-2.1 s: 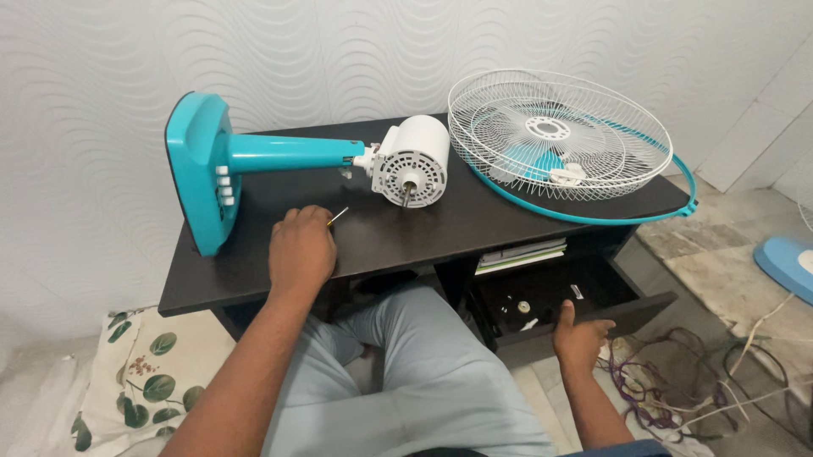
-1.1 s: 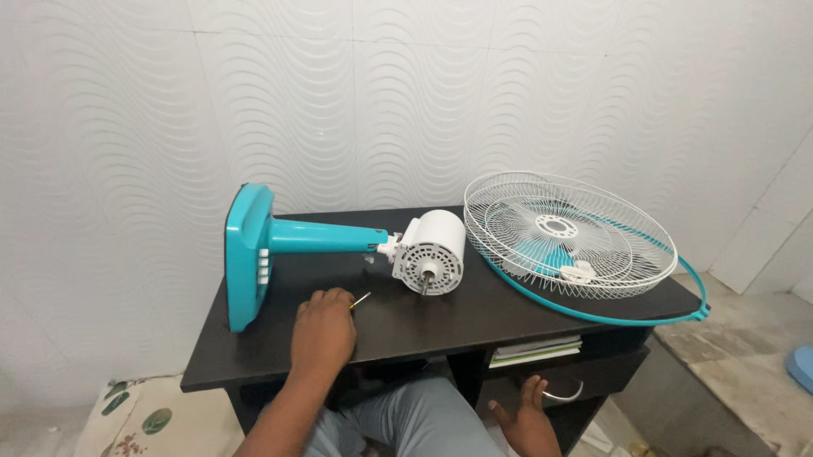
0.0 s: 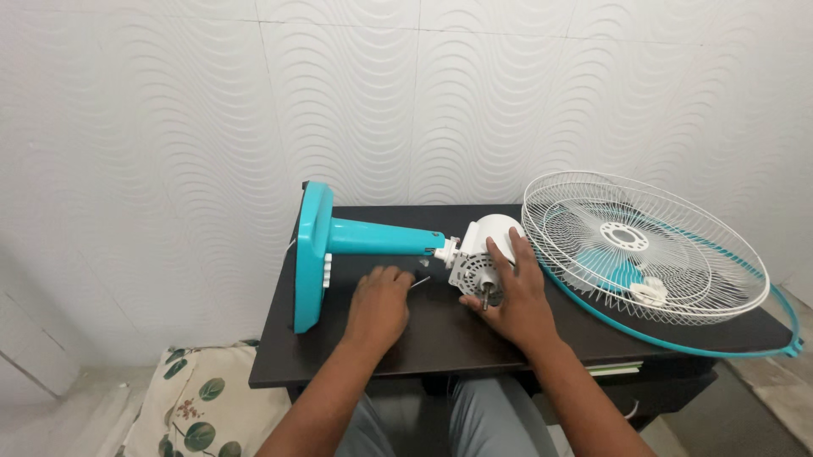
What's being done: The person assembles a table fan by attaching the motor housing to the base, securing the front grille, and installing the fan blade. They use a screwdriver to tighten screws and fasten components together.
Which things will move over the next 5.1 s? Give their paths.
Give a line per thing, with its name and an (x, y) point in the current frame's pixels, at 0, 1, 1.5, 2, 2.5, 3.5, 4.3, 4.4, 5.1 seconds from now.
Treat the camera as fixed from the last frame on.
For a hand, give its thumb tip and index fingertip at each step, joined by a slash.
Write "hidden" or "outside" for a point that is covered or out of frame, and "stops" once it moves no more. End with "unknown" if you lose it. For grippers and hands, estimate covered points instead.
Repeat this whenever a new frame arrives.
teal fan stand with white motor: (387, 239) (381, 211) (375, 235) (376, 226) (368, 227) (384, 223) (390, 214) stops
yellow-handled screwdriver: (412, 287) (403, 193) (402, 212) (417, 211) hidden hidden (402, 243) (406, 239) (405, 235)
left hand: (401, 293)/(409, 280) (412, 199)/(397, 211) (415, 222)/(397, 230) (422, 219)/(406, 222) (411, 265)/(411, 243) (388, 227)/(405, 247) (382, 216)/(385, 219) (378, 206)/(392, 212) (400, 201)/(399, 208)
right hand: (464, 300)/(489, 241) (469, 195)/(478, 204) (462, 194)/(464, 185) (474, 200)/(482, 204) (473, 203)/(469, 202) (484, 205)/(480, 209) (489, 206)/(503, 228) (487, 205)/(501, 229) (499, 200)/(518, 191)

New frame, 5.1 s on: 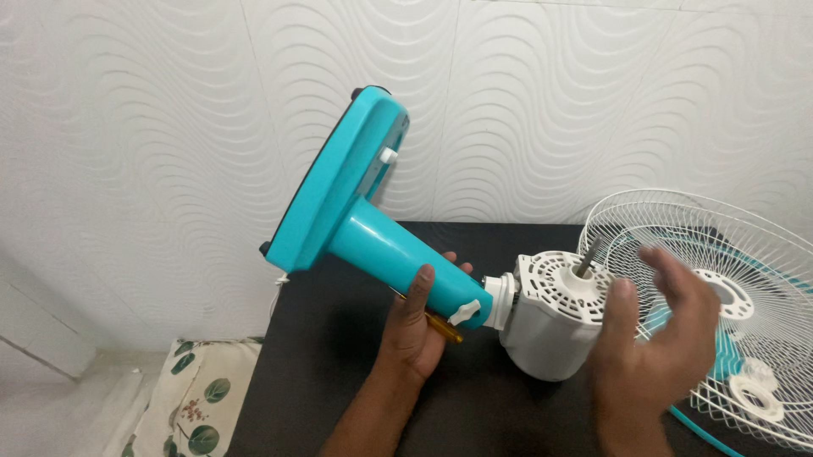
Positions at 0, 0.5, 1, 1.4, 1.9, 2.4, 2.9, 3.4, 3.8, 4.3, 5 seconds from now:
teal fan stand with white motor: (406, 261) (410, 269) (391, 268) (375, 261) (364, 258) (367, 257) (360, 258) (362, 257) (352, 256) (353, 255) (354, 249)
yellow-handled screwdriver: (436, 322) (438, 330) (637, 410) (601, 393) (611, 397) stops
white plastic ring nut: (756, 399) (756, 399) (756, 399) (756, 399) (756, 399) (785, 390) (726, 397) (649, 418) (640, 416) stops
white wire rear grille: (722, 294) (722, 294) (722, 294) (722, 294) (722, 294) (722, 294) (722, 294) (722, 294) (722, 294) (761, 308) (762, 304)
left hand: (430, 270)/(428, 255) (429, 278)/(440, 258) (419, 279)/(410, 247) (385, 282)/(400, 243) (387, 269)/(387, 245) (398, 267)/(392, 243) (391, 264)/(384, 240) (393, 267)/(384, 241) (380, 259)/(376, 236) stops
right hand: (596, 290)/(628, 273) (444, 345)/(460, 342) (596, 412)/(615, 431) (583, 404)/(607, 401) (676, 408)/(683, 414) (760, 393)/(795, 368) (716, 429)/(747, 373) (683, 421)/(708, 416) outside outside outside

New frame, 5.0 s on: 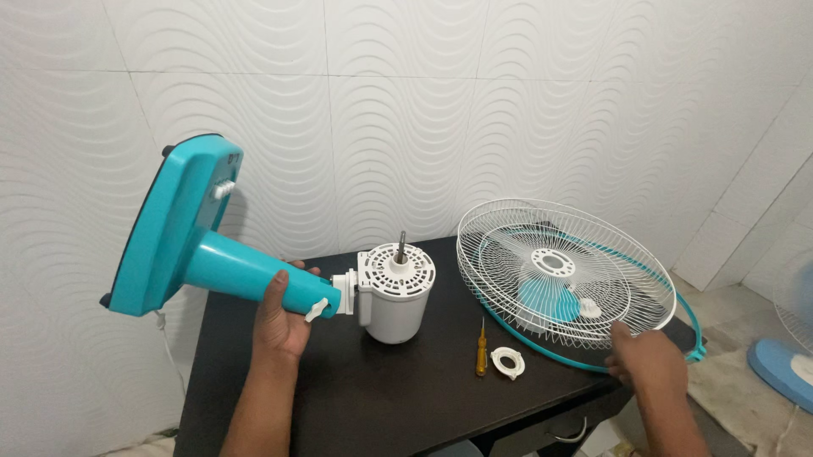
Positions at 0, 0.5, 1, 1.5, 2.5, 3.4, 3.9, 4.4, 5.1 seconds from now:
teal fan stand with white motor: (263, 275) (267, 279) (269, 276) (269, 277) (268, 277) (259, 301) (251, 299) (246, 314) (236, 321)
white wire rear grille: (553, 263) (554, 262) (555, 254) (507, 217) (401, 241) (421, 281) (407, 266) (420, 201) (381, 273)
left hand: (288, 274)/(280, 265) (290, 274)/(284, 261) (293, 273)/(284, 262) (293, 274)/(287, 263) (270, 283)/(286, 260) (276, 301)/(279, 279) (263, 297)/(274, 275) (268, 312)/(278, 287) (249, 320)/(280, 301)
right hand: (617, 326)/(639, 353) (555, 334)/(558, 325) (586, 295)/(578, 284) (578, 295)/(563, 281) (474, 334)/(465, 321) (517, 380)/(498, 362) (443, 399)/(464, 355) (473, 383)/(494, 385) (449, 419)/(455, 417)

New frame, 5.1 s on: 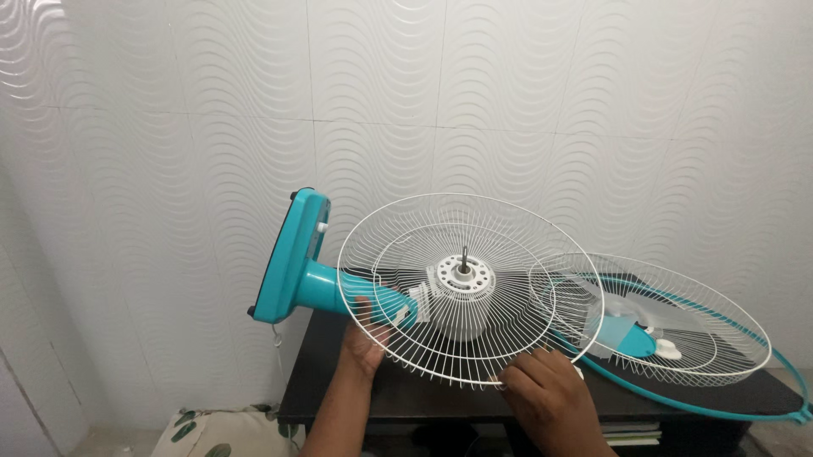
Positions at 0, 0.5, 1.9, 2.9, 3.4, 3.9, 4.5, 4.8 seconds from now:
left hand: (365, 296)/(385, 290) (361, 299)/(383, 291) (361, 301)/(383, 294) (350, 301)/(376, 288) (341, 299)/(376, 288) stops
right hand: (502, 385)/(507, 380) (506, 380)/(501, 359) (597, 321)/(602, 310) (581, 342)/(602, 327) (581, 347)/(598, 328) (587, 348)/(600, 324) (560, 347)/(581, 346) (563, 347)/(590, 346)

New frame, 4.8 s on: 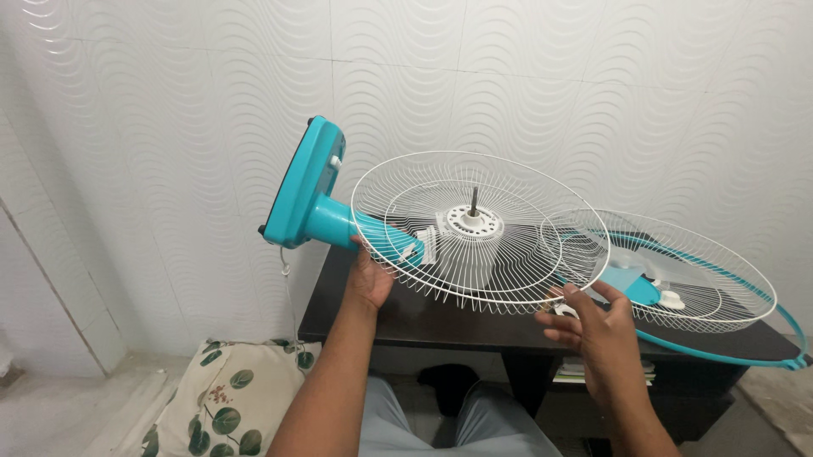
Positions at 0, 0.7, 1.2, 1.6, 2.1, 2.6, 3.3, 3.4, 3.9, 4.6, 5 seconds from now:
white wire rear grille: (474, 221) (474, 225) (479, 224) (481, 226) (473, 224) (472, 227) (470, 226) (467, 226) (461, 227) stops
left hand: (355, 236)/(391, 229) (353, 236)/(389, 230) (359, 239)/(392, 232) (406, 250)/(416, 248) (387, 238)/(396, 237) (380, 237)/(401, 237) (382, 242)/(398, 237) (381, 242)/(393, 236) (383, 244)/(391, 240) (383, 239)/(393, 238) (379, 236)/(407, 240)
right hand: (569, 285)/(597, 289) (558, 255)/(567, 250) (469, 248)/(479, 218) (468, 249)/(484, 217) (459, 244)/(476, 214) (456, 246)/(462, 217) (453, 243)/(464, 216) (450, 242)/(464, 216) (480, 244)/(494, 224) (476, 260)/(491, 238) (471, 261)/(488, 239)

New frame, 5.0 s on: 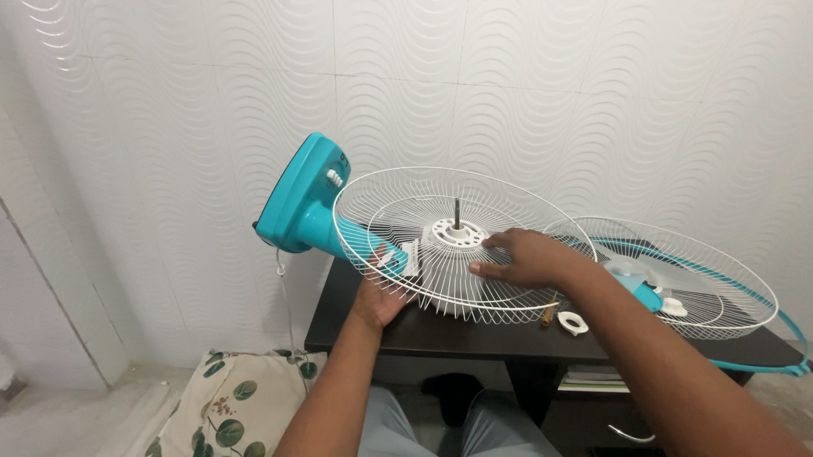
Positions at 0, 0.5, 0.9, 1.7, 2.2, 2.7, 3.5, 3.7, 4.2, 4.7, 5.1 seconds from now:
teal fan stand with white motor: (352, 242) (352, 239) (355, 240) (354, 240) (358, 241) (358, 241) (360, 240) (361, 242) (365, 241) (368, 247) (371, 245)
white plastic ring nut: (572, 322) (572, 322) (572, 322) (573, 325) (647, 246) (493, 210) (468, 213) (471, 227) (475, 225) (473, 232) (480, 233)
white wire rear grille: (457, 232) (461, 233) (466, 235) (468, 237) (468, 235) (469, 237) (473, 236) (474, 236) (476, 236) stops
left hand: (380, 246)/(408, 250) (387, 246)/(410, 246) (390, 251)/(409, 250) (394, 254)/(408, 253) (393, 254)/(408, 253) (394, 254)/(410, 253) (396, 255)/(416, 252) (398, 256)/(419, 249) (402, 262)/(420, 253) (404, 265)/(413, 254) (408, 265)/(415, 257)
right hand: (472, 270)/(489, 248) (479, 266)/(494, 245) (565, 199)/(575, 184) (568, 336)/(576, 329) (634, 257)/(657, 257) (509, 209)/(483, 167) (491, 225)/(475, 197) (474, 231)/(479, 200) (480, 235)/(482, 224) (480, 239)/(483, 211) (487, 244)/(482, 221)

